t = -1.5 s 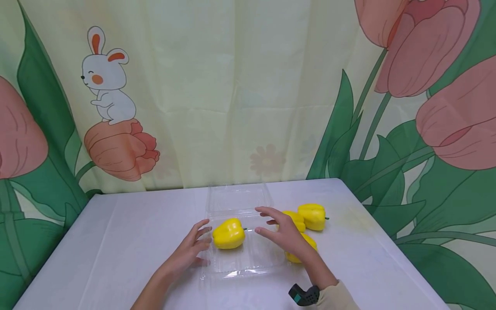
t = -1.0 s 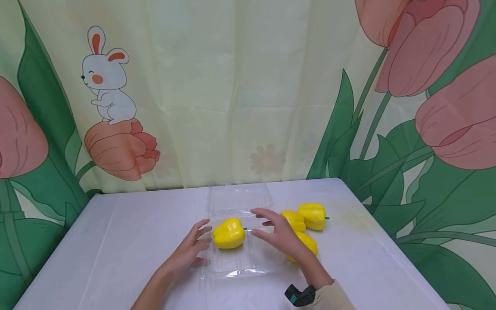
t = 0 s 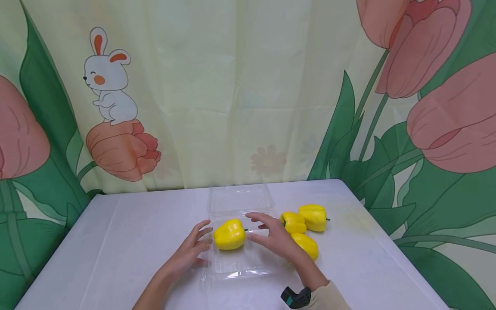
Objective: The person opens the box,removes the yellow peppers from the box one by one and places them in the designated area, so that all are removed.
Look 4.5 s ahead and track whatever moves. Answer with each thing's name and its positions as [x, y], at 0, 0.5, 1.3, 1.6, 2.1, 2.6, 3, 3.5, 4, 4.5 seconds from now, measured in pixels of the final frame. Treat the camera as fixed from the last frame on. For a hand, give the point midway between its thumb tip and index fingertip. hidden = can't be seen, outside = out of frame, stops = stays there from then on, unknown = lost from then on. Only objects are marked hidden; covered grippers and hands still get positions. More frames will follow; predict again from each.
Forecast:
right hand: [248, 226] [245, 227] [242, 229] [242, 228] [239, 229] [238, 230] [237, 231] [238, 231] [238, 234] [237, 236]

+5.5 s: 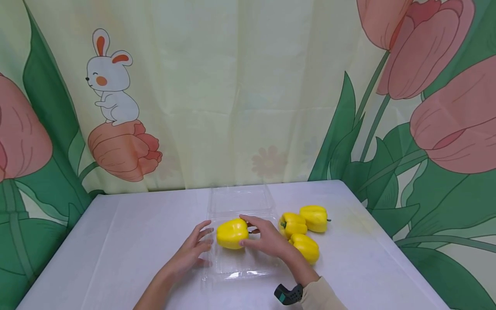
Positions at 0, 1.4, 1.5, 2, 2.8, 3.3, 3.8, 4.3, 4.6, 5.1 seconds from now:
yellow bell pepper: [233, 234] [236, 232] [236, 232] [238, 232] [239, 232] [241, 232] [243, 232] [245, 232] [247, 231] [249, 232]

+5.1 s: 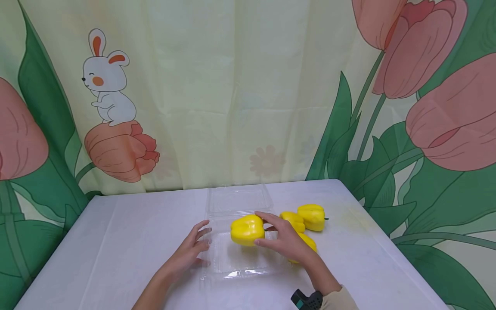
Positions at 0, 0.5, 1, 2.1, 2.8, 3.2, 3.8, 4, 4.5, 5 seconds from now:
yellow bell pepper: [247, 231] [251, 230] [253, 229] [257, 229] [259, 228] [260, 226] [263, 227] [263, 227] [265, 226] [268, 226]
right hand: [256, 227] [259, 227] [261, 227] [266, 226] [269, 225] [270, 224] [272, 224] [273, 224] [274, 224] [277, 224]

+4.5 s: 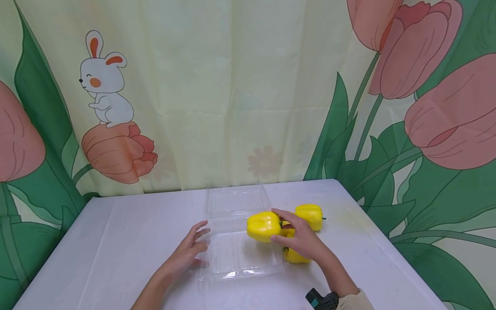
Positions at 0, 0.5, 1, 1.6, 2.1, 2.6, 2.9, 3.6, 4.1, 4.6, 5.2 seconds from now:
yellow bell pepper: [263, 226] [266, 227] [269, 227] [272, 226] [275, 225] [278, 225] [281, 224] [284, 225] [285, 224] [288, 224] [290, 223]
right hand: [273, 224] [276, 224] [279, 224] [282, 225] [285, 223] [288, 222] [290, 222] [293, 223] [295, 223] [297, 222] [300, 221]

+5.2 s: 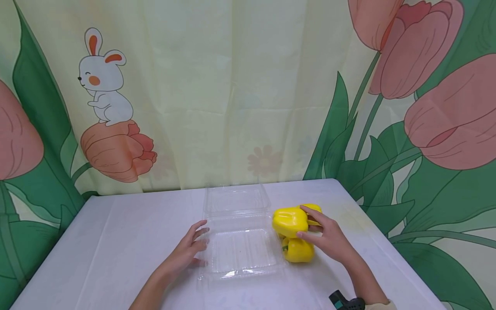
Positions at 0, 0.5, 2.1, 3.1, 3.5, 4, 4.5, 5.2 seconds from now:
yellow bell pepper: [290, 222] [293, 222] [304, 221] [307, 221] [309, 222] [312, 224] [316, 225] [319, 228]
right hand: [300, 221] [304, 220] [315, 220] [319, 220] [321, 221] [324, 221] [328, 223] [331, 225]

